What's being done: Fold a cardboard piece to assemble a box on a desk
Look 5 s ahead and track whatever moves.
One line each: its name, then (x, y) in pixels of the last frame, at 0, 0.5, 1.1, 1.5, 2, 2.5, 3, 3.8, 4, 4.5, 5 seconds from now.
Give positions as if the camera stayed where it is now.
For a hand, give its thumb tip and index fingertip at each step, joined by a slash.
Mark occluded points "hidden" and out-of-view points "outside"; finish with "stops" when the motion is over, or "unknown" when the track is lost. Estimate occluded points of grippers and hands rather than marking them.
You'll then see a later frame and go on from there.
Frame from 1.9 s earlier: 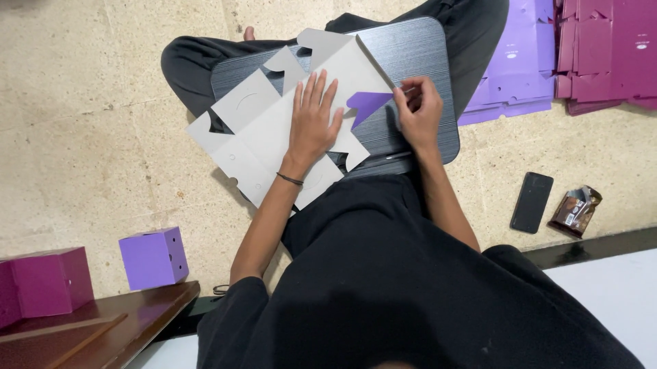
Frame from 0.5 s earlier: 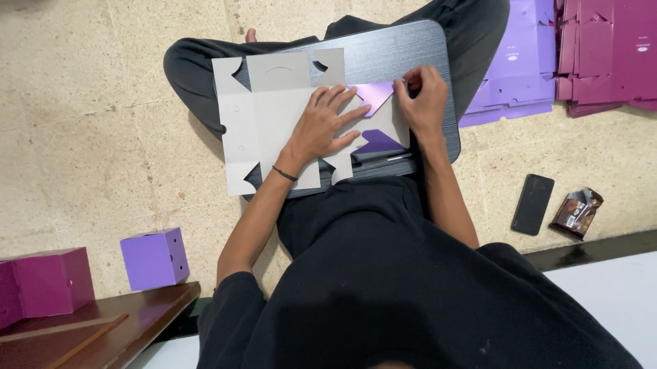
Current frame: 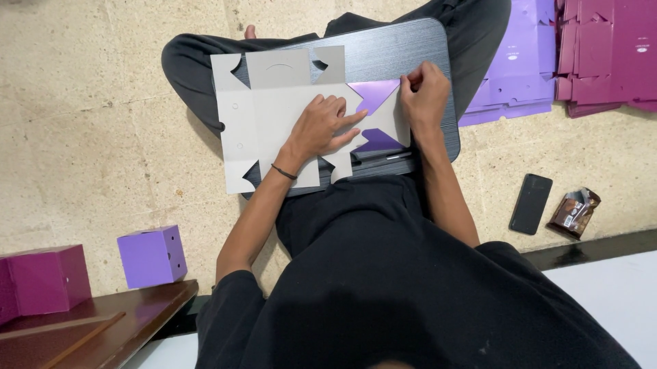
left hand: (359, 130)/(368, 112) (358, 130)/(367, 112) (359, 130)/(355, 121) (360, 129)/(352, 122) (358, 131)/(363, 120) (374, 164)/(382, 98) (384, 158)/(391, 88) (369, 161)/(362, 118) (314, 123)/(330, 106) (323, 122)/(306, 93) (339, 132)/(325, 100)
right hand: (404, 76)/(412, 85) (383, 80)/(389, 88) (349, 82)/(357, 90) (343, 80)/(353, 87) (375, 129)/(378, 122) (375, 178)/(375, 166) (412, 120)/(427, 117) (398, 105)/(401, 108) (350, 127)/(355, 118) (332, 151)/(332, 136) (367, 75)/(376, 78)

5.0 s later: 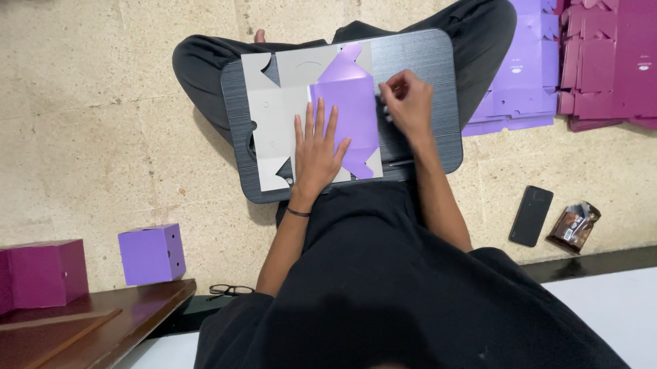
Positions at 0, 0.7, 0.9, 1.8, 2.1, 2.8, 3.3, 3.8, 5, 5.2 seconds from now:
left hand: (349, 138)/(337, 106) (350, 138)/(337, 104) (350, 138)/(337, 104) (352, 137)/(338, 104) (352, 139)/(338, 106) (352, 139)/(340, 106) (351, 137)/(331, 102) (343, 138)/(297, 102) (360, 145)/(364, 139) (352, 147)/(339, 124)
right hand: (379, 83)/(388, 87) (369, 72)/(384, 84) (370, 73)/(383, 86) (380, 110)/(387, 116) (380, 124)/(389, 128) (382, 149)/(392, 153) (381, 139)/(393, 143) (383, 135)/(391, 138) (364, 145)/(372, 138) (358, 135)/(363, 142)

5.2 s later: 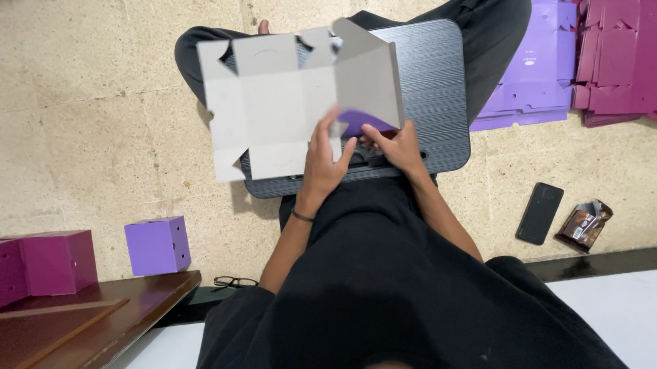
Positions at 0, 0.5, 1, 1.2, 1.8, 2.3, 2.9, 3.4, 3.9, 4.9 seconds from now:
purple and grey die-cut cardboard box blank: (303, 98) (298, 104) (290, 103) (291, 104) (290, 105) (287, 106) (287, 106) (287, 107) (281, 104) (279, 104)
left hand: (354, 139)/(341, 115) (363, 156)/(362, 162) (331, 123)/(337, 143) (333, 123)/(340, 144) (333, 125)/(341, 143) (329, 123)/(340, 141) (330, 122)/(341, 142) (331, 123)/(341, 142) (337, 125)/(346, 143) (312, 125)/(342, 142)
right hand: (361, 127)/(366, 133) (362, 123)/(359, 131) (361, 121)/(351, 142) (362, 120)/(352, 143) (374, 121)/(354, 139) (376, 120)/(357, 137) (372, 120)/(357, 137) (379, 119)/(358, 137) (369, 123)/(353, 140) (369, 120)/(355, 137)

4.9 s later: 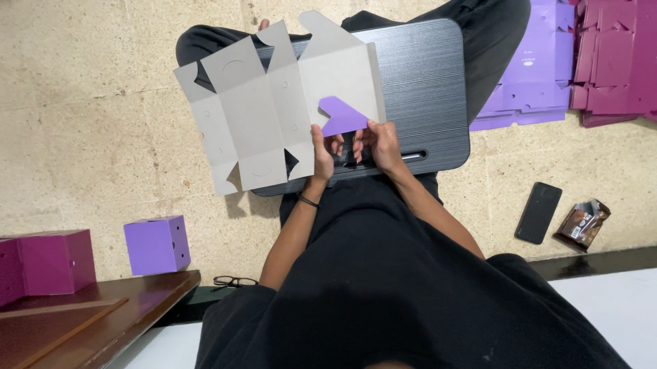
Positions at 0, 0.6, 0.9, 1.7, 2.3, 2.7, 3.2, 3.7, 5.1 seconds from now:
purple and grey die-cut cardboard box blank: (279, 105) (313, 91) (331, 93) (389, 73) (397, 84) (397, 78) stops
left hand: (312, 126)/(343, 143) (341, 134)/(339, 162) (339, 128)/(336, 154) (346, 154)/(335, 121) (331, 129)/(336, 149) (332, 121)/(338, 144) (326, 117)/(337, 144) stops
right hand: (370, 120)/(356, 138) (410, 95)/(388, 96) (388, 111)/(383, 121) (371, 123)/(367, 139) (349, 128)/(348, 152) (366, 117)/(346, 144) (373, 117)/(348, 143) (363, 125)/(349, 142) (373, 120)/(348, 136)

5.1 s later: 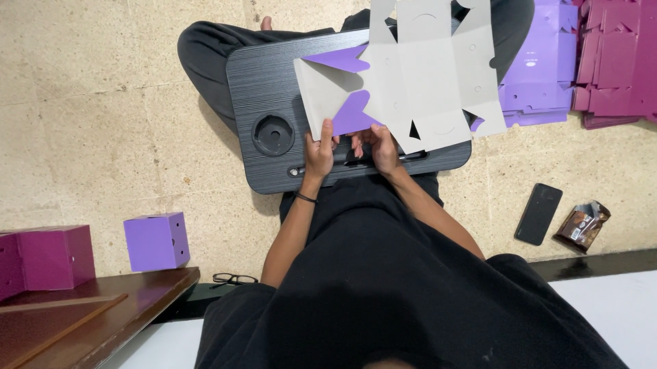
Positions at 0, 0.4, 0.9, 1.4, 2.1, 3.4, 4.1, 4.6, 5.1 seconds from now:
purple and grey die-cut cardboard box blank: (403, 78) (404, 78) (402, 77) (398, 73) (404, 65) stops
left hand: (327, 119)/(339, 145) (326, 120)/(339, 145) (326, 120)/(339, 145) (287, 133)/(332, 138) (324, 118)/(330, 139) (309, 118)/(324, 134) (305, 116)/(323, 131) stops
right hand: (375, 122)/(349, 138) (375, 123)/(347, 133) (376, 121)/(347, 138) (374, 123)/(355, 138) (337, 145)/(342, 149) (353, 154)/(354, 152) stops

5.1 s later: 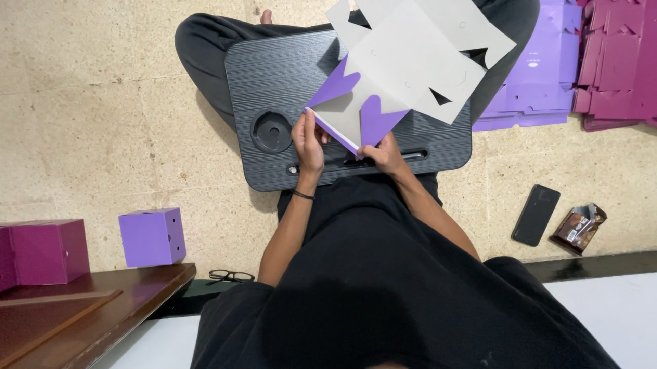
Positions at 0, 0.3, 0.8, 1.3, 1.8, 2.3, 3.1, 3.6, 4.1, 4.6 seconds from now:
purple and grey die-cut cardboard box blank: (404, 64) (403, 61) (408, 55) (406, 58) (375, 71) (372, 77) (365, 81) (361, 87) (357, 78) (357, 78)
left hand: (308, 113)/(324, 126) (324, 115)/(333, 126) (337, 119)/(340, 132) (345, 124)/(343, 138) (297, 125)/(299, 129) (349, 131)/(346, 129) (347, 122)/(349, 131) (358, 130)/(349, 128) (328, 123)/(333, 129) (353, 128)/(343, 124)
right hand: (357, 152)/(358, 150) (351, 145)/(354, 152) (348, 130)/(351, 149) (362, 115)/(353, 140) (363, 123)/(357, 124) (367, 117)/(356, 125) (374, 122)/(348, 136) (368, 121)/(349, 142) (368, 120)/(357, 128) (355, 128)/(355, 137)

